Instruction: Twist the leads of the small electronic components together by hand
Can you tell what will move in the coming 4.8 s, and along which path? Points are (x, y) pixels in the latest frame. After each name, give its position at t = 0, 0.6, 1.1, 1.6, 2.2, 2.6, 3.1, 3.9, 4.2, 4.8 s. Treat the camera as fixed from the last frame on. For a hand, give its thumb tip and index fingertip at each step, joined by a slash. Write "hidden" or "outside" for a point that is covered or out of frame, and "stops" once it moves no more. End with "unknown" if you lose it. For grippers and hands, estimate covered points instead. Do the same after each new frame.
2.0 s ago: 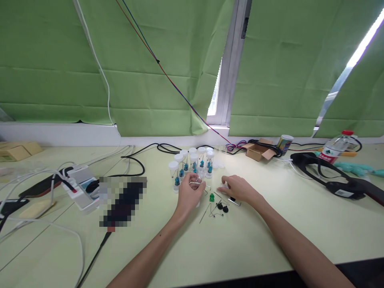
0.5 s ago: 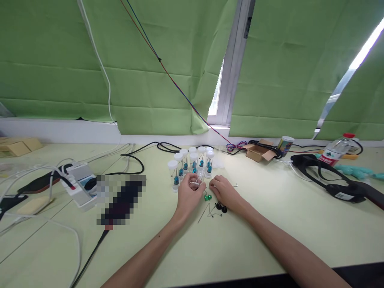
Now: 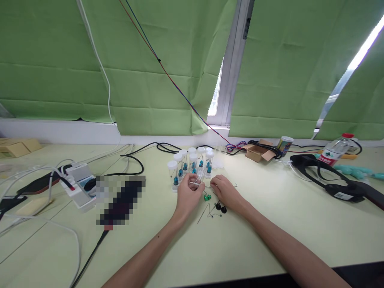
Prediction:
clear plastic vial with black component: (196, 183) (197, 185) (207, 190) (208, 188) (208, 186) (207, 186) (202, 184) (198, 190) (199, 191) (205, 186)
thin metal pin: (210, 186) (217, 177) (216, 181) (213, 182) (212, 182) (211, 182) hidden hidden hidden hidden
left hand: (204, 183)/(198, 179) (205, 185)/(202, 180) (212, 193)/(212, 184) (211, 191)/(211, 183) (212, 190)/(211, 183) (212, 190)/(210, 183) (210, 185)/(205, 179) (200, 173)/(201, 178) (197, 172)/(201, 178) (212, 187)/(210, 180)
right hand: (213, 184)/(212, 189) (223, 171)/(221, 174) (227, 171)/(224, 174) (222, 173)/(219, 176) (220, 176)/(217, 176) (221, 177)/(217, 177) (223, 172)/(219, 171) (213, 190)/(217, 186) (214, 188)/(217, 187) (217, 184)/(216, 187)

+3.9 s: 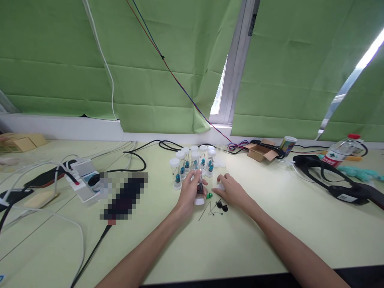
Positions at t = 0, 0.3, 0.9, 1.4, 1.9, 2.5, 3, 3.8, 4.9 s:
clear plastic vial with black component: (199, 187) (200, 189) (207, 184) (208, 185) (211, 187) (212, 189) (213, 189) stops
white vial cap: (221, 186) (220, 186) hidden hidden (217, 179) (224, 180) (225, 180) (229, 178) (228, 179)
left hand: (201, 171)/(202, 176) (199, 170)/(203, 175) (213, 186)/(211, 178) (212, 188)/(212, 175) (214, 192)/(215, 178) (215, 195)/(220, 183) (216, 195)/(221, 182) (220, 194)/(219, 185) (219, 195)/(220, 190)
right hand: (214, 188)/(218, 184) (215, 187)/(218, 185) (218, 183)/(217, 185) (224, 169)/(219, 172) (221, 171)/(218, 179) (218, 175)/(218, 182) (222, 175)/(219, 178) (224, 173)/(222, 177) (222, 177)/(222, 183)

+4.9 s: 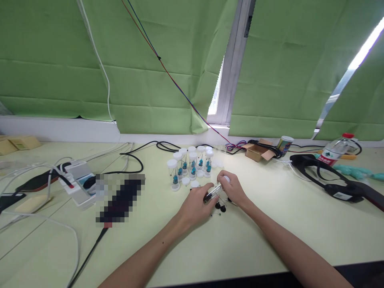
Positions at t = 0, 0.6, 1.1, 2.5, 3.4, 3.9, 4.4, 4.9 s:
left hand: (217, 196)/(218, 191) (217, 197)/(218, 193) (216, 195)/(217, 191) (218, 195)/(217, 189) (218, 196)/(217, 189) (218, 195)/(217, 190) (217, 194)/(216, 188) (217, 191)/(216, 183)
right hand: (220, 178)/(220, 184) (221, 178)/(221, 185) (220, 174)/(219, 183) (217, 177)/(221, 183) (217, 177)/(221, 183) (216, 177)/(218, 183) (216, 175)/(214, 177) (212, 179)/(214, 177)

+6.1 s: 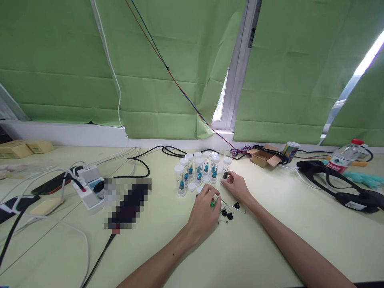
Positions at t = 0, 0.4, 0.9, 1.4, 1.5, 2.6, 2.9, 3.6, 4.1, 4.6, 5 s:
white vial cap: (206, 179) (206, 179) (206, 179) (206, 179) (206, 179) (207, 181) (206, 183) (209, 187) (210, 189) (212, 191) (212, 192)
green component with metal lead: (213, 203) (215, 200) (205, 195) hidden hidden (204, 197) stops
left hand: (218, 197)/(221, 200) (219, 198)/(221, 201) (207, 192)/(210, 196) (203, 192)/(202, 186) (204, 191)/(201, 185) (207, 194)/(201, 189) (207, 196)/(202, 190) (213, 200)/(208, 193) (211, 197)/(204, 185) (193, 199)/(200, 186) (192, 196)/(200, 187)
right hand: (223, 181)/(224, 178) (223, 181)/(222, 175) (228, 177)/(227, 176) (219, 186)/(213, 184) (217, 188)/(210, 185) (213, 193)/(205, 183) (213, 193)/(205, 183) (214, 193)/(206, 187) (214, 193)/(208, 191) (217, 193)/(210, 194) (222, 189)/(214, 193)

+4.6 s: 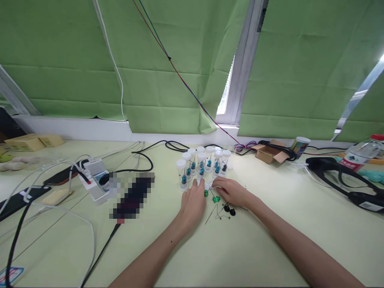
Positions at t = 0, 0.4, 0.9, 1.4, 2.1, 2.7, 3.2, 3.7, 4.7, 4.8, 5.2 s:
left hand: (195, 194)/(202, 181) (194, 191)/(202, 181) (197, 196)/(207, 196) (202, 186)/(205, 190) (208, 190)/(208, 197) stops
right hand: (219, 188)/(212, 189) (225, 185)/(217, 188) (226, 184)/(219, 186) (226, 184)/(216, 185) (224, 186)/(215, 187) stops

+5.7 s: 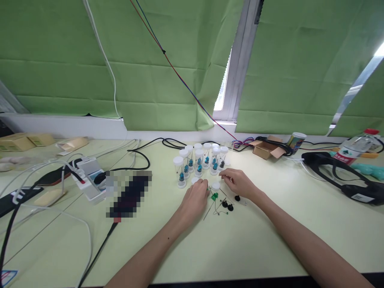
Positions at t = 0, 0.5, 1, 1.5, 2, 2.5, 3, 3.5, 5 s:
green component with metal lead: hidden hidden hidden hidden (205, 192) (206, 194) (209, 194) stops
left hand: (206, 190)/(207, 195) (206, 190)/(207, 194) (206, 186)/(207, 190) (208, 186)/(207, 193) (208, 188)/(202, 198) (208, 192)/(204, 197) (209, 183)/(208, 188) (217, 195)/(215, 198) (215, 196)/(217, 196)
right hand: (226, 177)/(218, 178) (228, 171)/(222, 171) (222, 176)/(220, 180) (232, 170)/(233, 176) (240, 185)/(239, 184) (239, 181)/(241, 185) (238, 182)/(239, 185) (235, 181)/(236, 184) (223, 178)/(224, 183)

